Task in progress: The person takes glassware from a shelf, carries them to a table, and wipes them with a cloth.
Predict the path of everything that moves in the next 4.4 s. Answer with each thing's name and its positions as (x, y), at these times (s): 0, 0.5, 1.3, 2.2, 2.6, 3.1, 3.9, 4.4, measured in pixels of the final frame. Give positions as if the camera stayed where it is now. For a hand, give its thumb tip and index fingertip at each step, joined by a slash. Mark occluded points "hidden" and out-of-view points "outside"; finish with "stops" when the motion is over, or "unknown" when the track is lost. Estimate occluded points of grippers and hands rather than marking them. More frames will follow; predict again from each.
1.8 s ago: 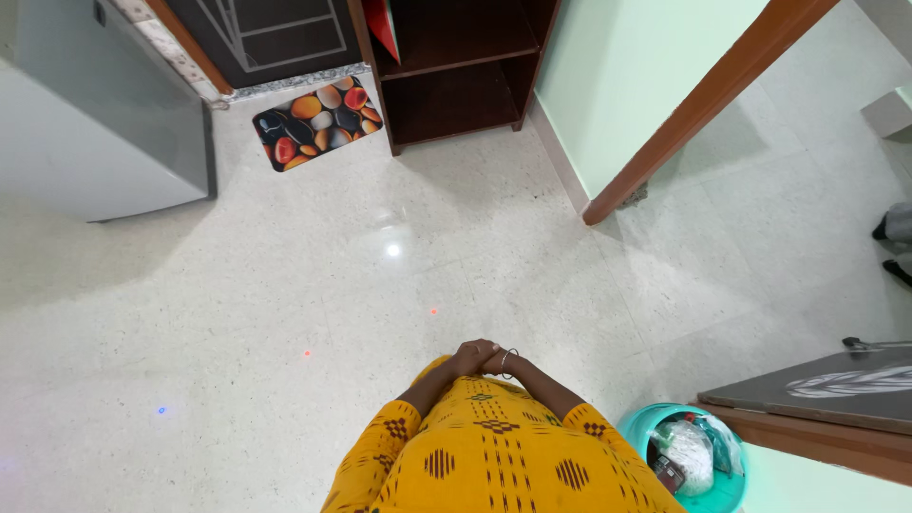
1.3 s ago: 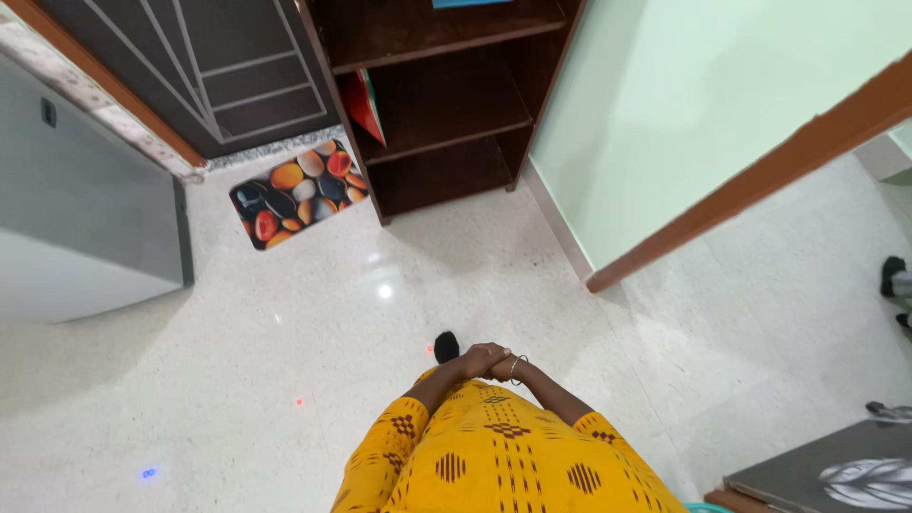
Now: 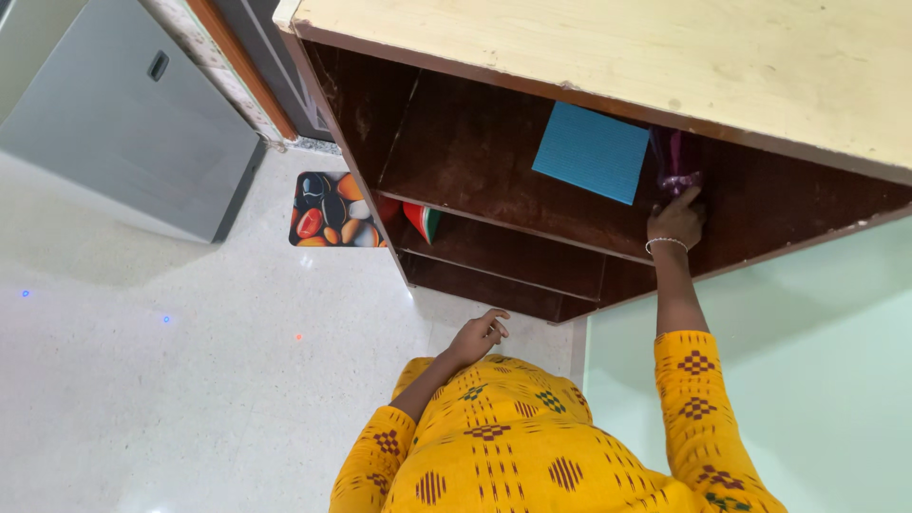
pink plastic bottle: (677, 160) (602, 150) (303, 417) outside outside outside outside outside
left hand: (497, 333)/(506, 317) (482, 333)/(486, 320) (331, 421)/(263, 409) outside outside outside outside outside
right hand: (655, 206)/(696, 186) (594, 209)/(622, 200) (341, 401)/(356, 391) outside outside outside outside outside

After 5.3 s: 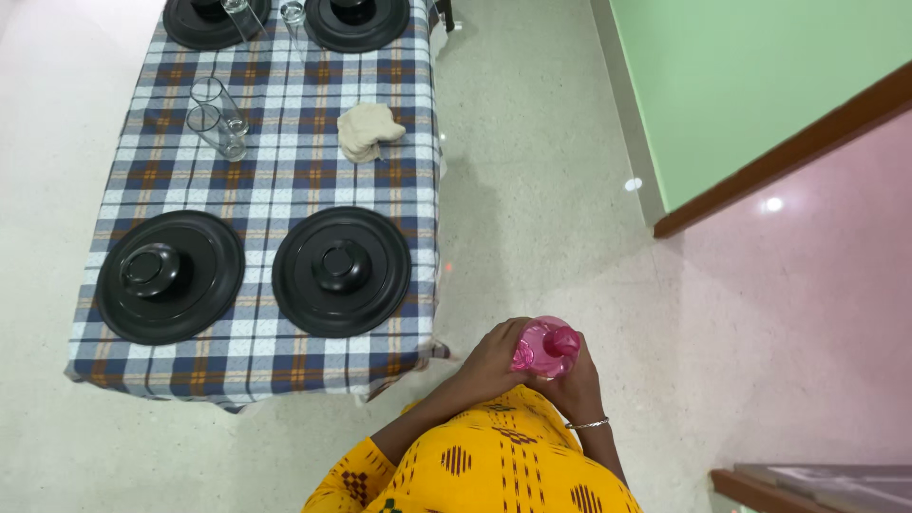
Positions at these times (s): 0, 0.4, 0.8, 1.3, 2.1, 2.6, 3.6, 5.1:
pink plastic bottle: (544, 349) (537, 212) (465, 105) (326, 107) (256, 70) (263, 75) stops
beige cloth: (368, 131) (368, 131) (368, 131) (359, 152) (393, 136) (391, 139) (390, 140) (382, 100)
clear drinking glass: (218, 133) (218, 133) (218, 133) (218, 133) (218, 133) (218, 133) (213, 134) (384, 109)
left hand: (536, 377)/(535, 322) (551, 213)/(519, 170) (473, 92)/(430, 60) (343, 65)/(298, 71) (274, 34)/(240, 57) (286, 45)/(239, 72) (228, 108)/(209, 100) (388, 72)/(386, 69)
right hand: (519, 371)/(547, 332) (523, 216)/(537, 171) (459, 118)/(450, 70) (367, 123)/(336, 103) (387, 92)/(367, 96) (384, 95)/(365, 100) (384, 99)/(365, 104) (391, 53)/(351, 23)

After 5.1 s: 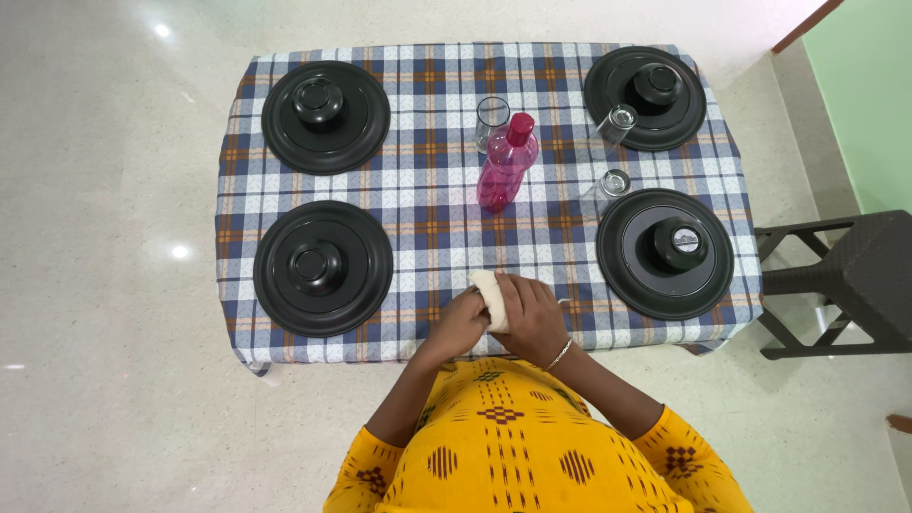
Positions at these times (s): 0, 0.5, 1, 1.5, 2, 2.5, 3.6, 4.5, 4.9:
beige cloth: (492, 299) (517, 318) (504, 283) (499, 344) (521, 313) (528, 281) (509, 340) (523, 350) (518, 344)
clear drinking glass: (480, 302) (501, 314) (486, 284) (512, 342) (500, 321) (486, 291) (473, 301) stops
left hand: (487, 313)/(495, 309) (484, 344)/(495, 345) (501, 297)/(504, 303) (496, 326)/(503, 324) (516, 336)/(514, 274) (519, 304)/(474, 254) (509, 329)/(519, 289) (513, 332)/(523, 291) (521, 332)/(529, 294)
right hand: (486, 320)/(497, 272) (517, 358)/(473, 293) (484, 326)/(513, 273) (529, 371)/(493, 321) (509, 350)/(491, 288) (530, 277)/(517, 264) (520, 345)/(511, 335) (533, 334)/(524, 339) (517, 325)/(533, 342)

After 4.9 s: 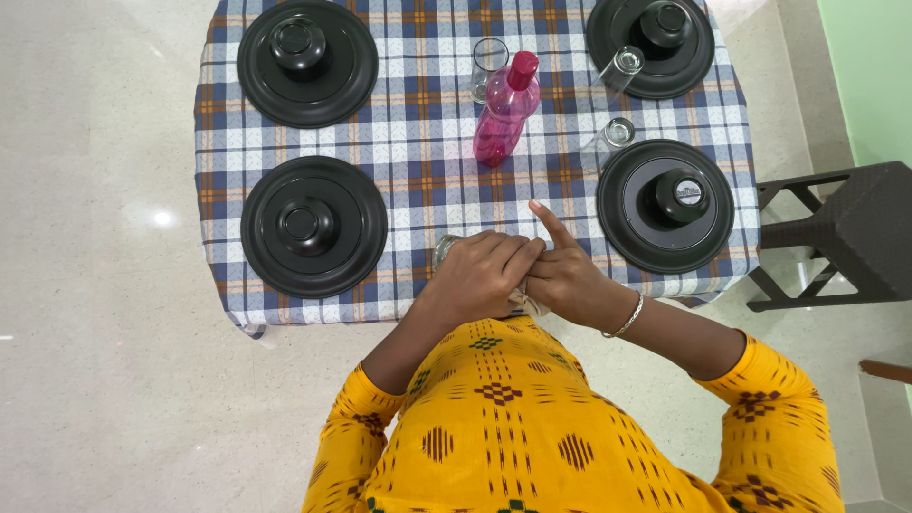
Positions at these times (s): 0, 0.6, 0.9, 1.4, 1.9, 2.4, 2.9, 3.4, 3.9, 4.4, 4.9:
beige cloth: (524, 295) (530, 263) (524, 264) (522, 258) (522, 263) (527, 256) (501, 244) (523, 219) (502, 226) stops
clear drinking glass: (477, 261) (511, 255) (509, 247) (507, 241) (512, 244) (515, 241) (482, 228) (451, 241) (453, 312) (355, 355) (220, 447)
left hand: (526, 284)/(536, 243) (515, 297)/(518, 207) (509, 233)/(497, 201) (516, 205)/(497, 187) (523, 236)/(508, 193) (519, 221)/(489, 182) (460, 195)/(469, 190) (416, 215)/(440, 214) (421, 284)/(447, 276) (317, 357)/(333, 339) (183, 474)/(203, 431)
right hand: (522, 276)/(538, 293) (519, 277)/(511, 254) (521, 274)/(519, 250) (507, 253)/(512, 247) (535, 258)/(519, 232) (521, 252)/(521, 239) (511, 256)/(505, 257) (527, 251)/(522, 229) (446, 332)/(425, 285) (351, 400)/(325, 366) (226, 482)/(191, 457)

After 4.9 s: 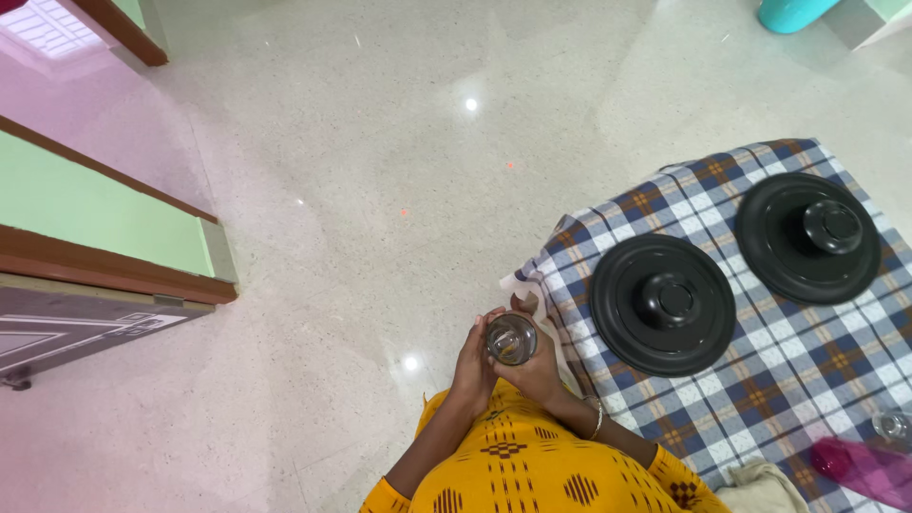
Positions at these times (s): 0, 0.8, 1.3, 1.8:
clear drinking glass: (510, 339) (438, 133) (489, 56) outside
left hand: (478, 317)/(505, 311) (424, 140)/(439, 136) (486, 56)/(500, 64) outside
right hand: (489, 360)/(498, 320) (421, 132)/(427, 100) (469, 34)/(489, 12) outside

